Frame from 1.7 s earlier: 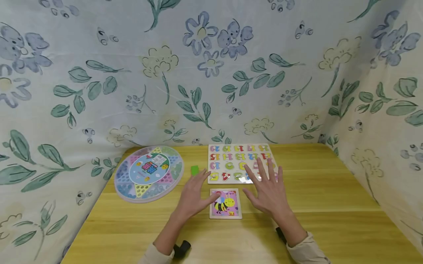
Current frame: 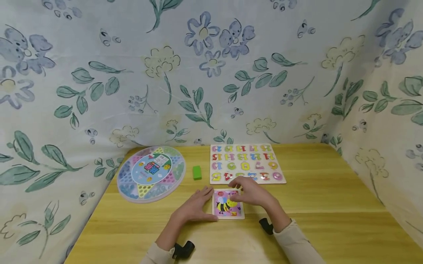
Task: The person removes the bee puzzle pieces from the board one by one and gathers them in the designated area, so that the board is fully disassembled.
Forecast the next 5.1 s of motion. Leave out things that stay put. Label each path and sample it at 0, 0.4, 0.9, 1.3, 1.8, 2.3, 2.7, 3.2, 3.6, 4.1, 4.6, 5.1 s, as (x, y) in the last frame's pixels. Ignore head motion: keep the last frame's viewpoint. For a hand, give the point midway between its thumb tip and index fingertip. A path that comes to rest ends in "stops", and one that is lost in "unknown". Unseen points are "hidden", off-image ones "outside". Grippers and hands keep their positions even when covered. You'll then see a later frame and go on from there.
pink corner puzzle piece with red balloon: (219, 196) (220, 195) (220, 195) (220, 195) (220, 195) (220, 194) (220, 194) (221, 194) (225, 194) (235, 195) (243, 194) (249, 194)
right hand: (233, 194) (225, 199) (222, 198) (223, 198) (222, 199) (222, 197) (222, 197) (223, 197) (229, 198) (238, 198) (249, 196) (254, 196)

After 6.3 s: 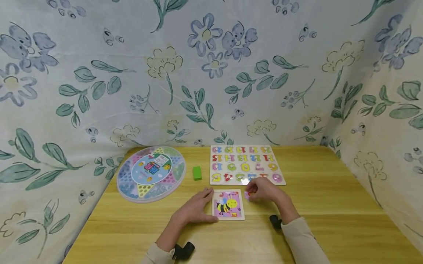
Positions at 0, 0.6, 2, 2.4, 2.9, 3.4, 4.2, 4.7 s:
right hand: (251, 196) (240, 197) (230, 198) (231, 198) (230, 197) (230, 197) (235, 197) (243, 196)

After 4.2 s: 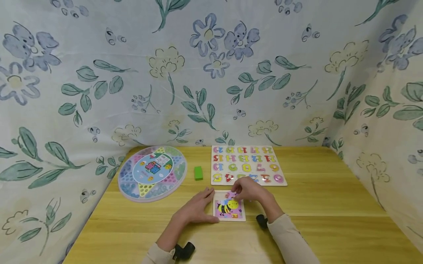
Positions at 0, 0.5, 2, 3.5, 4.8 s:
pink edge puzzle piece with bee antenna: (231, 195) (238, 195) (259, 196) hidden hidden
right hand: (236, 197) (244, 197) (265, 198) (255, 197) (240, 200)

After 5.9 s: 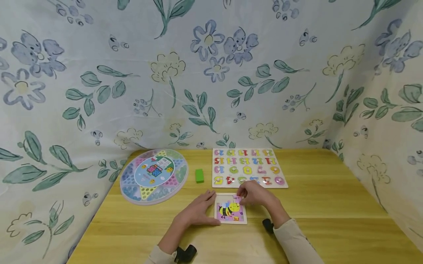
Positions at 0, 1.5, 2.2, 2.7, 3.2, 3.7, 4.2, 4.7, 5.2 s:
pink corner puzzle piece with small hearts: (238, 199) (261, 199) (269, 198) (271, 199) (271, 198) (267, 198) (269, 198) stops
right hand: (242, 202) (266, 200) (274, 200) (277, 201) (276, 201) (271, 199) (252, 201) (235, 205) (225, 208)

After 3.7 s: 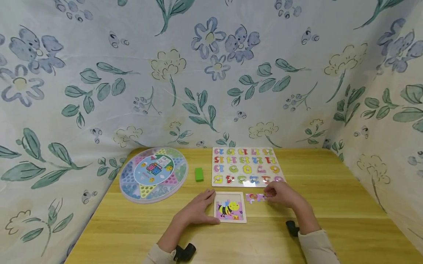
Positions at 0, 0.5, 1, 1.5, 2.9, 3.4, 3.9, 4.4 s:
pink edge puzzle piece with bee wing and tail: (221, 208) (221, 208) (221, 208) (221, 208) (222, 206) (223, 206) (223, 205) (233, 203)
right hand: (270, 199) (252, 201) (235, 204) (225, 207) (224, 209) (224, 208) (225, 208) (236, 206)

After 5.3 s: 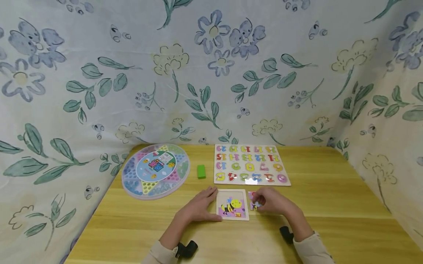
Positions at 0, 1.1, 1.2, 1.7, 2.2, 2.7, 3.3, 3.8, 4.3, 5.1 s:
right hand: (259, 209) (260, 208) (261, 208) (260, 208) (260, 208) (251, 206) (236, 206) stops

